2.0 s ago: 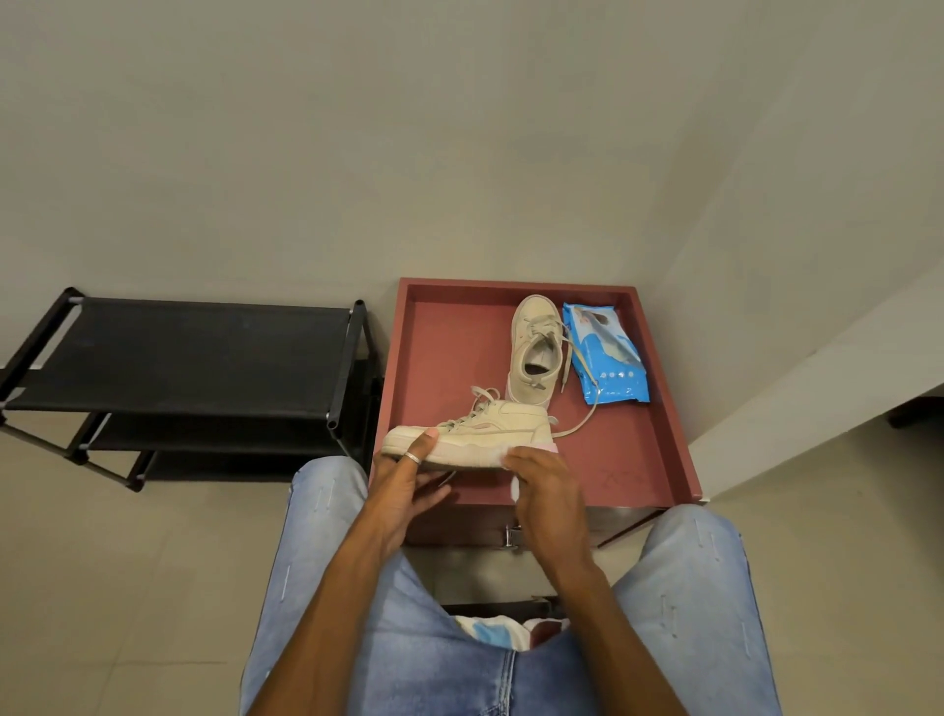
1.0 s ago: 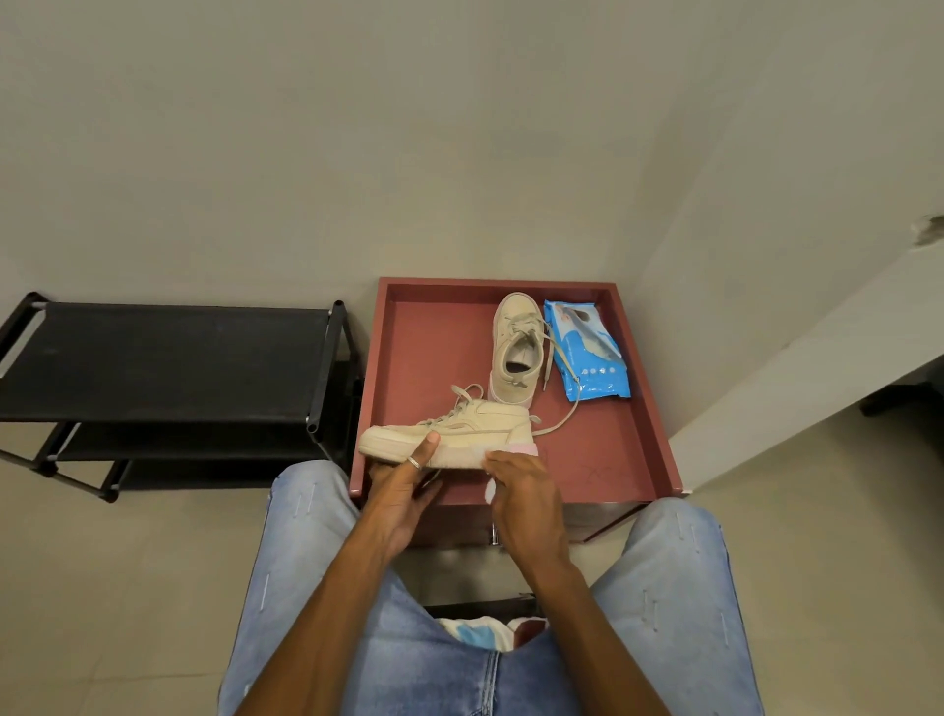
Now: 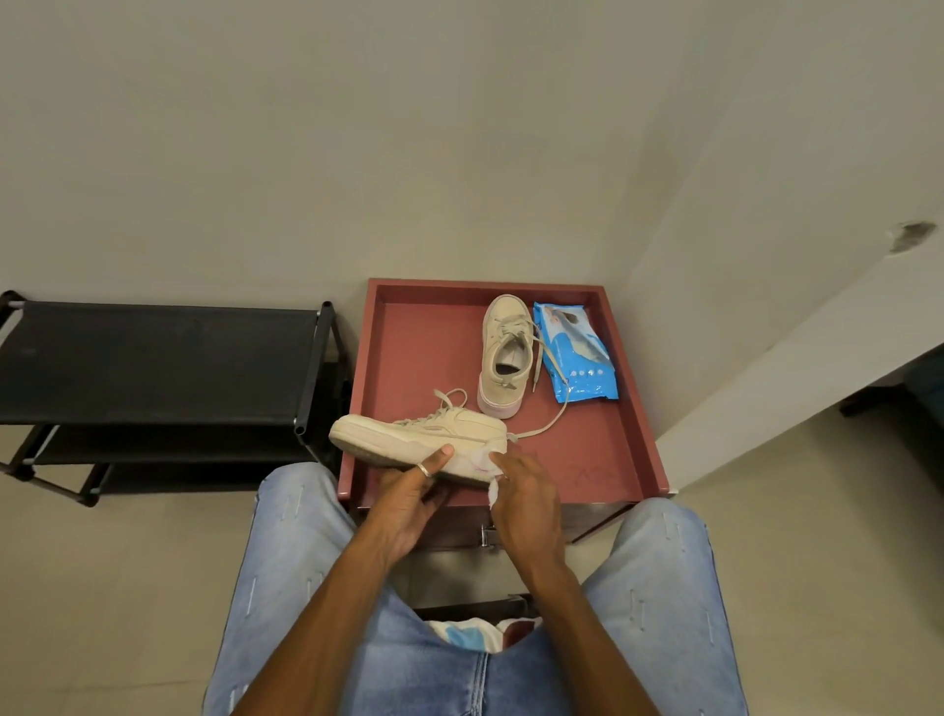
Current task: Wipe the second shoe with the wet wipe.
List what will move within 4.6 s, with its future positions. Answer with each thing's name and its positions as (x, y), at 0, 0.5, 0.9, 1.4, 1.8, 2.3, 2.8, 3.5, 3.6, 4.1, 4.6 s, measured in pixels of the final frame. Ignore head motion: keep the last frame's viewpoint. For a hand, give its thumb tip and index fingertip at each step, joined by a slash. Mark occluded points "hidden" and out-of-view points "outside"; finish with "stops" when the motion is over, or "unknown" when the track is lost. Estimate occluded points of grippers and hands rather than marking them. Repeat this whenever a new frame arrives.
cream sneaker: (425, 443) (426, 426) (425, 423) (439, 420) (452, 418) (442, 422) (446, 411) (435, 405) stops
white wet wipe: (488, 469) (447, 459) (444, 463) (439, 450) (444, 457) (470, 482) (434, 442) (450, 450) (454, 452) (429, 454) (452, 462)
left hand: (452, 456)/(441, 440) (440, 429)/(436, 431) (426, 417)/(431, 415) (437, 415)/(456, 421) (454, 415)/(478, 434) (414, 397)/(446, 402) (449, 409)/(477, 419) (427, 402)/(464, 407) (432, 404)/(469, 408) (424, 411)/(426, 419) (441, 404)/(477, 418)
right hand: (502, 487)/(493, 457) (473, 479)/(459, 450) (473, 494)/(453, 461) (467, 475)/(450, 455) (464, 472)/(446, 448) (495, 493)/(478, 468) (456, 456)/(450, 434) (472, 445)/(462, 422) (474, 440)/(463, 419) (442, 484)/(432, 440) (477, 455)/(464, 431)

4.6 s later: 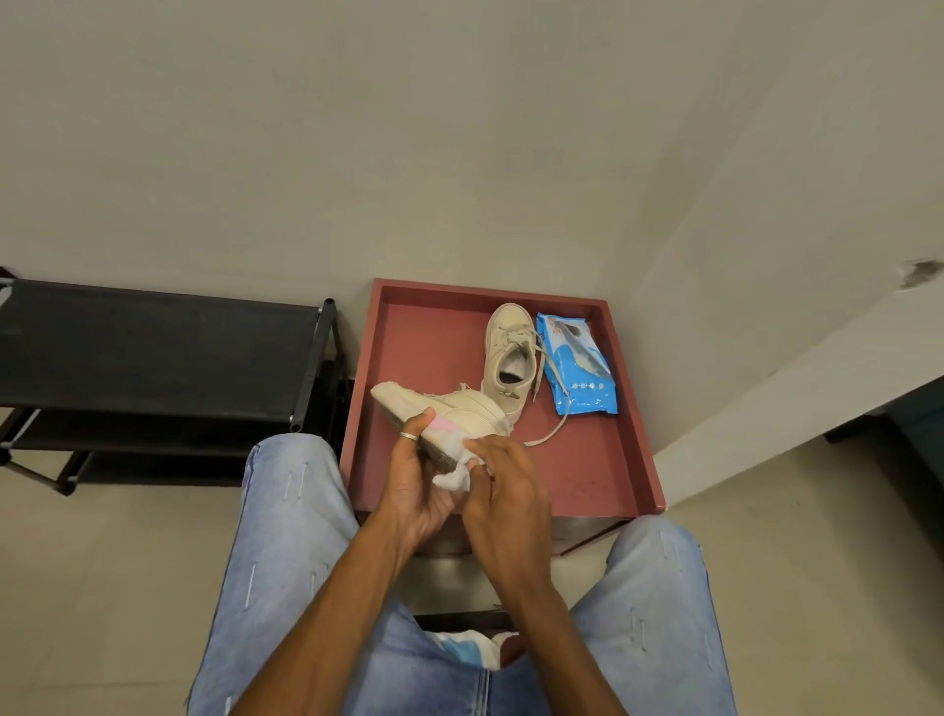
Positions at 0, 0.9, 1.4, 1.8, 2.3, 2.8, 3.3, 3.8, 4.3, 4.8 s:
white wet wipe: (457, 471) (492, 466) (467, 471) (447, 465) (434, 462) (446, 464) (450, 460) (453, 455) (466, 477) (440, 467)
left hand: (448, 411)/(481, 426) (437, 416)/(475, 422) (446, 422)/(487, 438) (441, 420)/(484, 429) (438, 418)/(481, 434) (442, 427)/(481, 429) (437, 426)/(477, 426) (439, 423)/(479, 431) (419, 420)/(454, 422) (430, 424)/(471, 431)
right hand: (482, 465)/(470, 440) (497, 466)/(492, 444) (490, 472)/(482, 454) (466, 473)/(460, 453) (455, 479)/(450, 455) (469, 469)/(460, 451) (475, 472)/(467, 451) (481, 462)/(474, 445) (481, 482)/(475, 462) (466, 469)/(456, 457)

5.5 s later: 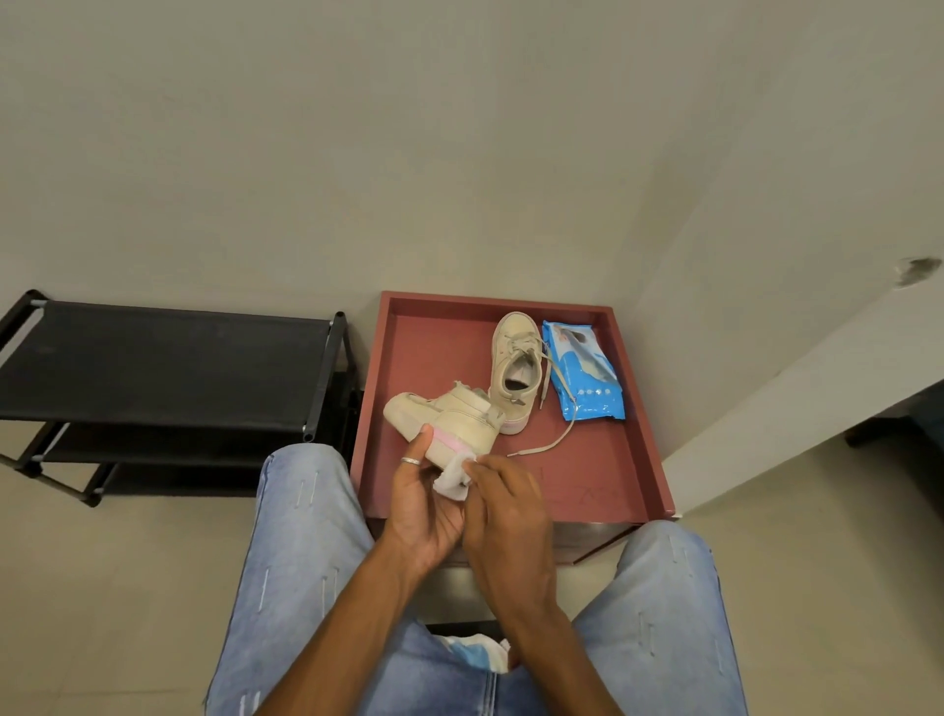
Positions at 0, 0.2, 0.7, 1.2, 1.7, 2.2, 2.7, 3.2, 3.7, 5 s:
white wet wipe: (454, 478) (439, 466) (455, 482) (435, 476) (441, 473) (469, 475) (424, 486) (436, 448) (444, 441) (451, 473)
left hand: (451, 432)/(480, 431) (428, 436)/(468, 444) (446, 437)/(488, 446) (434, 438)/(481, 446) (440, 439)/(480, 446) (434, 432)/(469, 435) (413, 433)/(457, 440) (414, 437)/(458, 442) (420, 437)/(464, 440) (410, 421)/(465, 425)
right hand: (479, 479)/(471, 464) (461, 475)/(454, 455) (477, 489)/(471, 471) (456, 494)/(450, 476) (461, 482)/(457, 466) (491, 470)/(484, 452) (449, 493)/(443, 474) (457, 465)/(452, 445) (470, 457)/(463, 435) (477, 486)/(466, 462)

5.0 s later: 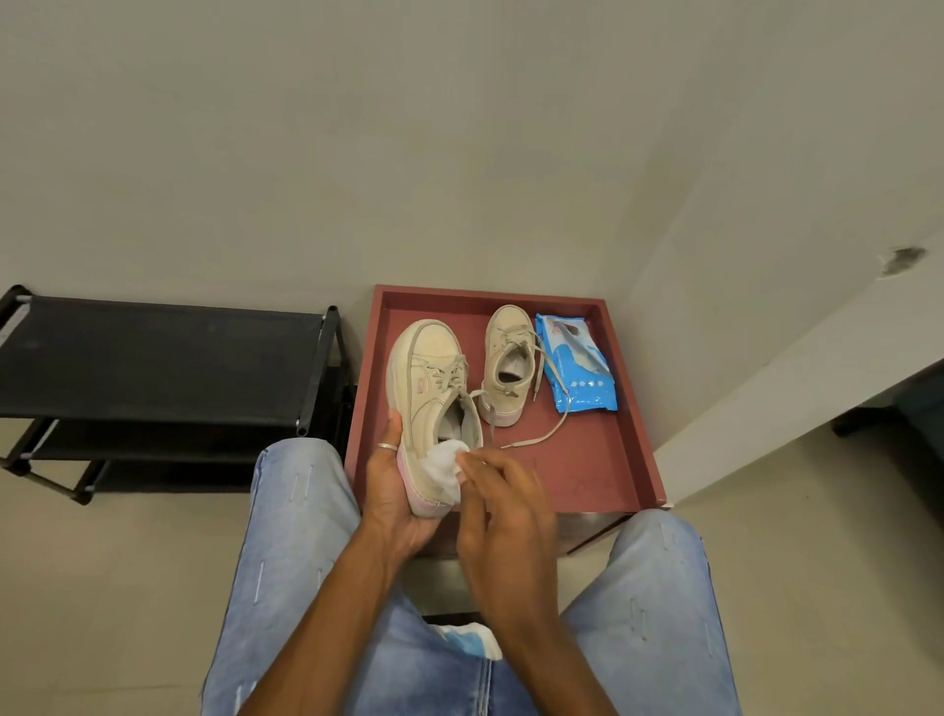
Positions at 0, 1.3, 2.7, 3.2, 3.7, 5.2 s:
cream sneaker: (432, 406) (440, 410) (446, 439) (457, 431) (461, 433) (467, 441)
white wet wipe: (445, 464) (431, 449) (406, 361) (486, 325) (465, 330) (517, 354)
left hand: (404, 413)/(459, 417) (402, 393)/(472, 408) (411, 395)/(461, 401) (416, 397)/(456, 408) (419, 394)/(460, 411) (434, 402)/(467, 418)
right hand: (471, 476)/(460, 453) (464, 453)/(453, 434) (447, 372)/(417, 349) (503, 348)/(485, 353) (497, 351)/(470, 310) (520, 382)/(501, 369)

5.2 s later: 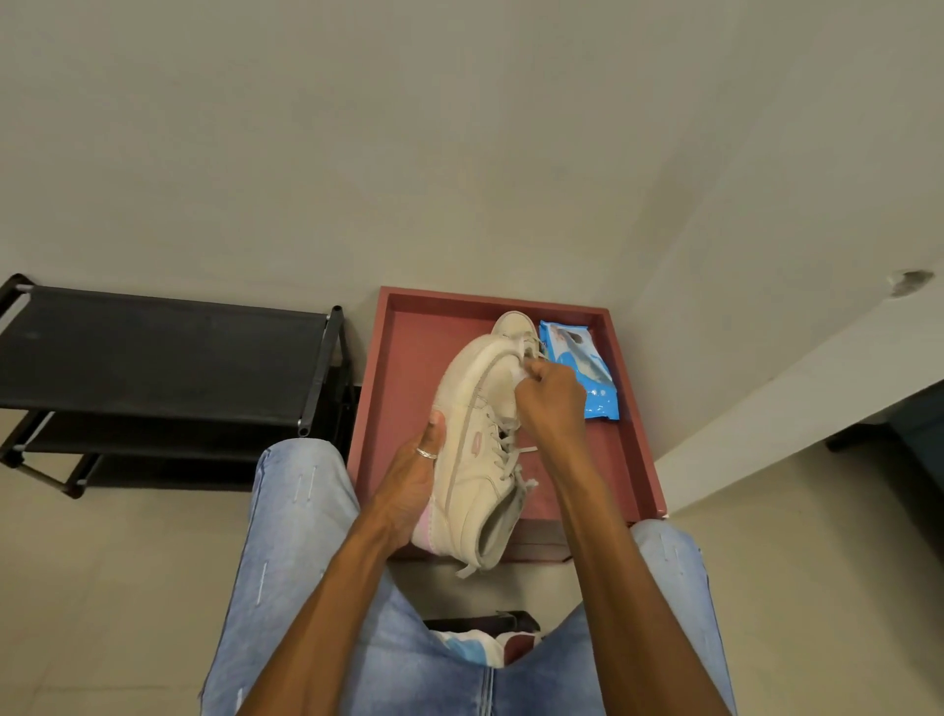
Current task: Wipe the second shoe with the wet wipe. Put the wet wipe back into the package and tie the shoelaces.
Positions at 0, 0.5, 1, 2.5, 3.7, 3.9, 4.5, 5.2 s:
cream sneaker: (475, 447) (473, 446) (447, 422) (404, 408) (440, 428) (445, 423) (429, 385) (434, 347)
white wet wipe: (527, 362) (513, 344) (496, 424) (521, 434) (497, 449) (488, 442) (518, 400) (544, 362)
left hand: (444, 407)/(474, 423) (442, 402)/(474, 419) (400, 393)/(457, 406) (351, 386)/(403, 383) (407, 391)/(448, 407) (426, 395)/(425, 403) (415, 397)/(417, 408) (478, 379)/(463, 356)
right hand: (529, 390)/(509, 376) (536, 348)/(511, 325) (485, 448)/(463, 439) (527, 438)/(523, 413) (483, 434)/(497, 476) (485, 432)/(491, 465) (453, 392)/(456, 406) (554, 367)/(543, 345)

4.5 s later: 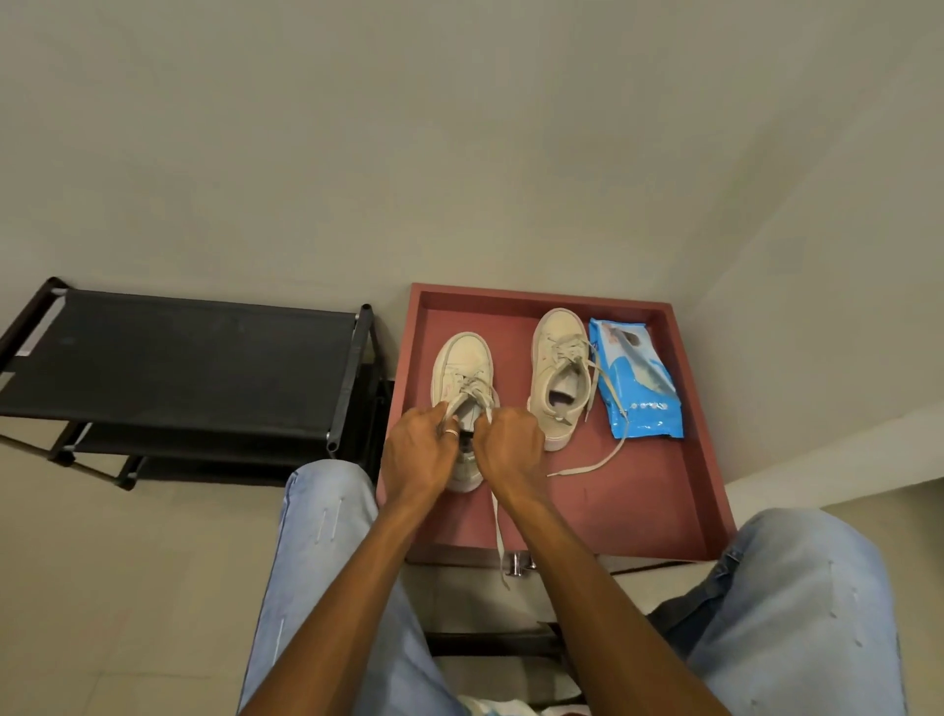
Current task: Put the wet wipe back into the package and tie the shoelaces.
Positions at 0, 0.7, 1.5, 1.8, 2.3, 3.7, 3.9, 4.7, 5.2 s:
cream sneaker: (465, 403) (471, 362) (475, 415) stops
white wet wipe: (567, 430) (598, 379) (622, 348) (622, 345) hidden hidden hidden hidden hidden
left hand: (448, 418)/(451, 429) (519, 400)/(502, 371) (575, 412)/(565, 388) (575, 420)/(565, 404) (542, 428)/(532, 401) (459, 446)/(448, 416) (441, 428)/(460, 395) (453, 364)/(460, 365) (457, 362)/(463, 358)
right hand: (491, 413)/(495, 427) (609, 387)/(596, 357) (642, 368)/(634, 351) (635, 376)/(627, 367) (617, 371)/(605, 368) (515, 451)/(514, 452) (505, 425)/(495, 409) (499, 363)/(495, 359) (487, 368)/(483, 365)

